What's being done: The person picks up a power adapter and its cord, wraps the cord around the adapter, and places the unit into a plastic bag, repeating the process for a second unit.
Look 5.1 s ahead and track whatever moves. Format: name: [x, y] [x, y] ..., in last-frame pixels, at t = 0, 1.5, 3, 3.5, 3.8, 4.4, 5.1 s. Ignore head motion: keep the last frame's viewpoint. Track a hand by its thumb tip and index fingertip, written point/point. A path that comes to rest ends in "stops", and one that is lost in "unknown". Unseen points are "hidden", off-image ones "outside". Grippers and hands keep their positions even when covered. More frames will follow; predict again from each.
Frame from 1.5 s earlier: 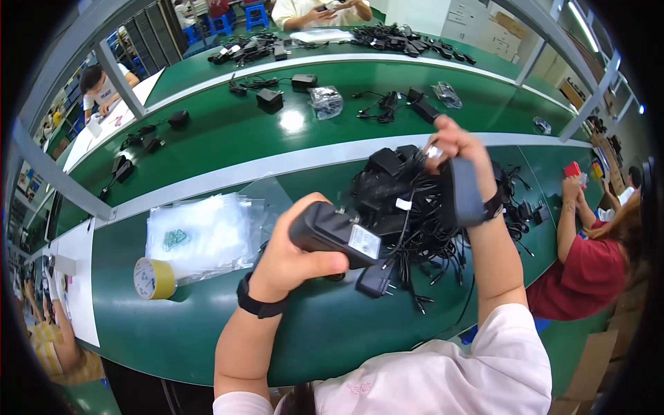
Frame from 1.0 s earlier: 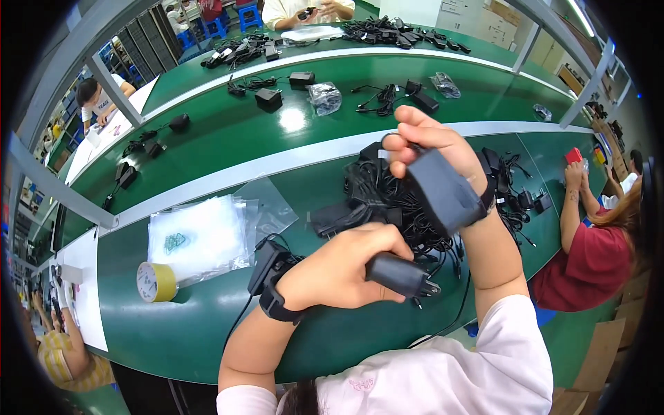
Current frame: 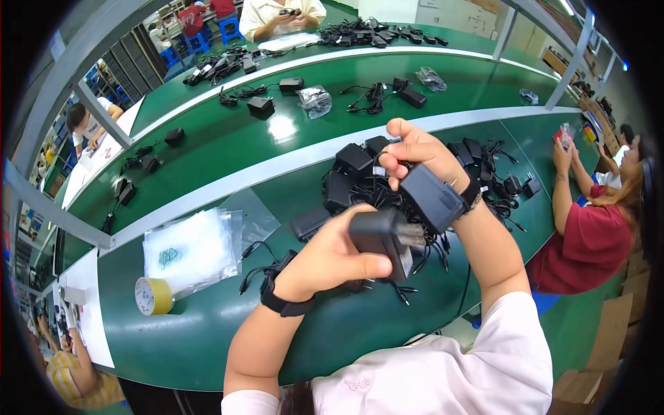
black power adapter with cord: [260, 107] [275, 104] [247, 208] [246, 208] [239, 211] [196, 247] [255, 215]
left hand: [385, 255]/[392, 213] [166, 265]/[138, 246] [257, 220]/[224, 182] [255, 211]/[222, 182] [246, 214]/[219, 182] [219, 221]/[167, 216] [266, 216]/[235, 187]
right hand: [391, 147]/[393, 136] [278, 113]/[276, 106] [268, 198]/[274, 180] [271, 195]/[273, 176] [271, 214]/[251, 182] [261, 214]/[250, 224] [267, 247]/[264, 176]

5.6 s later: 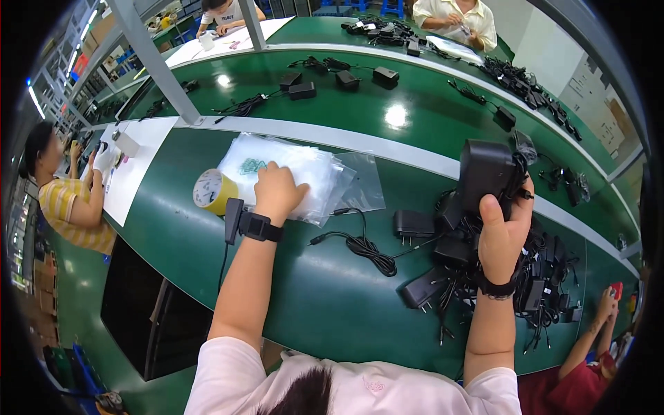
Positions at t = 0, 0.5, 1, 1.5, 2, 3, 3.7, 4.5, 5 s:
black power adapter with cord: [490, 178] [482, 171] [461, 175] [452, 179] [461, 178] [474, 164] [355, 212] [313, 168] [298, 183]
clear plastic bag: hidden [294, 179] [275, 174] [302, 188] [376, 196] [377, 200] [335, 161] [308, 156] [318, 166]
left hand: [302, 182]/[286, 173] [277, 178]/[270, 180] [244, 169]/[244, 167] [302, 185]/[285, 192] [373, 195]/[355, 201] [360, 178]/[348, 185] [347, 175]/[338, 174] [342, 186]/[332, 189] [273, 124]/[277, 121]
right hand: [490, 195]/[511, 161] [479, 190]/[504, 157] [465, 193]/[484, 156] [467, 186]/[455, 167] [472, 184]/[458, 172] [483, 180]/[465, 151] [354, 217]/[359, 181] [322, 195]/[320, 144] [312, 203]/[344, 135]

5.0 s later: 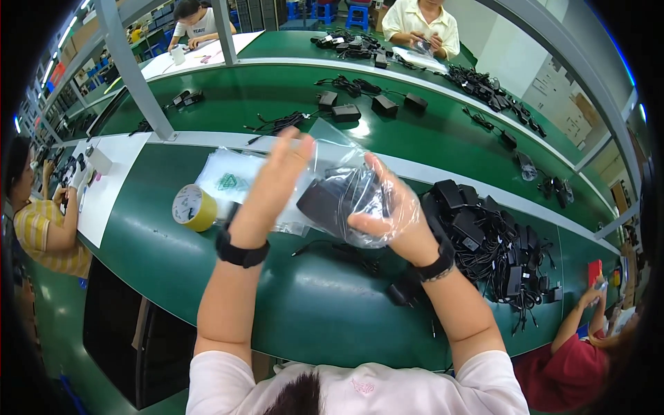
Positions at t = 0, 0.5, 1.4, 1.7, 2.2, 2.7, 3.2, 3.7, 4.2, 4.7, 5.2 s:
black power adapter with cord: [332, 203] [342, 170] [319, 184] [315, 186] [311, 176] [282, 163] [295, 168] [323, 175] [320, 191] [328, 213] [329, 217]
clear plastic bag: [351, 187] [360, 183] [330, 199] [328, 202] [330, 193] [303, 173] [352, 168] [374, 165] [339, 179] [345, 215] [358, 221]
left hand: [313, 148]/[309, 144] [341, 189]/[327, 169] [332, 188]/[339, 177] [331, 195]/[334, 176] [331, 187]/[332, 165] [297, 167]/[303, 153] [309, 173]/[312, 155] [316, 185]/[293, 142] [314, 184]/[317, 182] [321, 194]/[308, 197] [313, 202]/[302, 200]
right hand: [352, 221]/[370, 158] [350, 186]/[371, 151] [335, 204]/[340, 167] [341, 200]/[334, 170] [340, 176]/[342, 168] [312, 205]/[322, 170] [437, 139]/[437, 132] [349, 178]/[345, 167] [339, 181]/[333, 176] [341, 184]/[343, 178] [330, 192]/[319, 182]

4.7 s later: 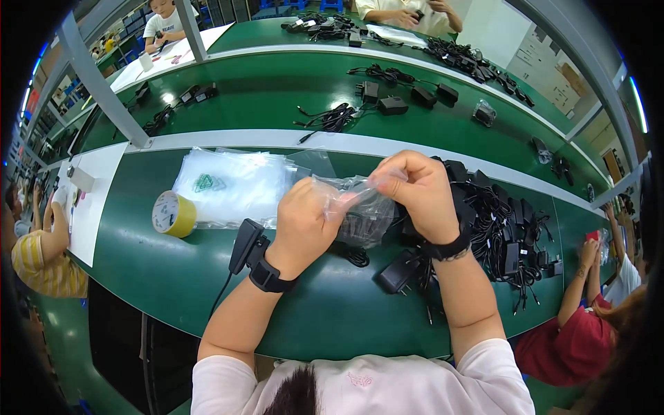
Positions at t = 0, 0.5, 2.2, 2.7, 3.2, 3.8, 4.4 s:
black power adapter with cord: [363, 218] [362, 221] [473, 128] stops
clear plastic bag: [358, 207] [372, 212] [473, 128] stops
black power adapter with cord: [392, 105] [392, 105] [383, 119] [429, 94] [512, 210] [520, 151] [283, 149]
black power adapter with cord: [369, 91] [369, 91] [396, 97] [469, 103] hidden hidden hidden
left hand: [351, 196]/[336, 201] [345, 207]/[332, 206] [194, 174]/[197, 156] [143, 198]/[149, 172] [163, 190]/[174, 168] [356, 215]/[369, 210] [230, 130]/[276, 96]
right hand: [375, 184]/[375, 176] [365, 195]/[341, 181] [379, 110]/[385, 113] [461, 83]/[470, 91] [527, 219]/[527, 210] [562, 166]/[560, 150] [374, 267]/[375, 188]

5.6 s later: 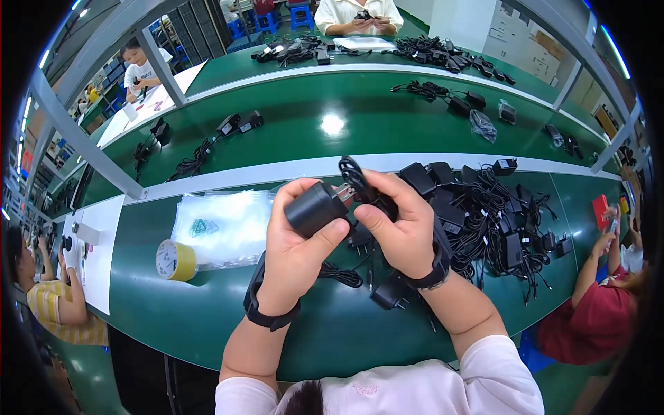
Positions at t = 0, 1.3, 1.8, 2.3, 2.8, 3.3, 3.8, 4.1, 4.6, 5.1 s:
black power adapter with cord: [316, 209] [281, 217] [199, 226] [248, 218] [281, 211] [360, 145] [307, 175] [291, 180] [295, 205] [279, 210]
clear plastic bag: hidden hidden hidden hidden hidden [217, 228] [223, 230] [263, 220] [263, 249] [255, 230]
left hand: [344, 222]/[317, 181] [320, 230]/[283, 192] [246, 218]/[197, 198] [275, 217]/[249, 192] [284, 231]/[264, 182] [213, 234]/[205, 235] [227, 222]/[210, 234] [283, 242]/[257, 247] [303, 261]/[294, 263] [282, 259]/[263, 262]
right hand: [357, 211]/[360, 173] [318, 240]/[311, 194] [301, 230]/[280, 247] [313, 213]/[296, 196] [301, 236]/[327, 175] [377, 163]/[392, 123] [336, 176]/[314, 171] [314, 182]/[296, 184] [313, 209]/[303, 204] [301, 212]/[287, 204]

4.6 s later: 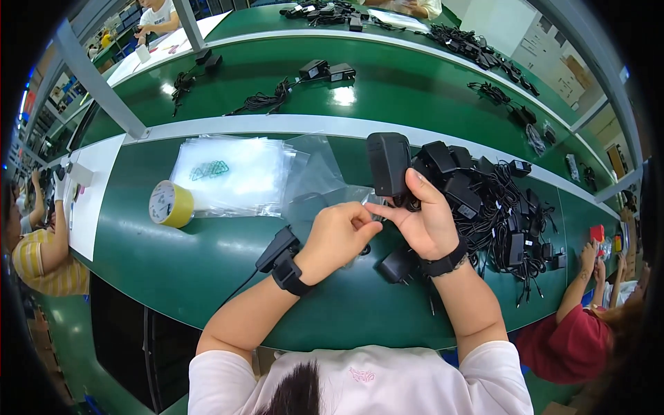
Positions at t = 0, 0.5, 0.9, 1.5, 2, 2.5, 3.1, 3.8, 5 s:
black power adapter with cord: [389, 165] [385, 166] [374, 168] [345, 198] [282, 168] [282, 158] [267, 149] [249, 154] [304, 192]
clear plastic bag: [332, 205] [337, 183] [339, 194] [293, 155] [266, 156] [288, 146] [282, 155] [277, 149] [303, 156]
left hand: [377, 224]/[364, 225] [364, 219]/[342, 220] [334, 196]/[318, 204] [337, 190]/[329, 191] [344, 183]/[333, 179] [256, 124]/[239, 85] [281, 160]/[287, 141] [270, 166]/[273, 149] [295, 173]/[298, 174]
right hand: [412, 172]/[395, 165] [414, 173]/[392, 161] [396, 176]/[400, 149] [338, 197]/[340, 176] [313, 175]/[321, 130] [300, 168]/[316, 117] [299, 166]/[294, 129] [311, 160]/[312, 157] [316, 173]/[309, 163]

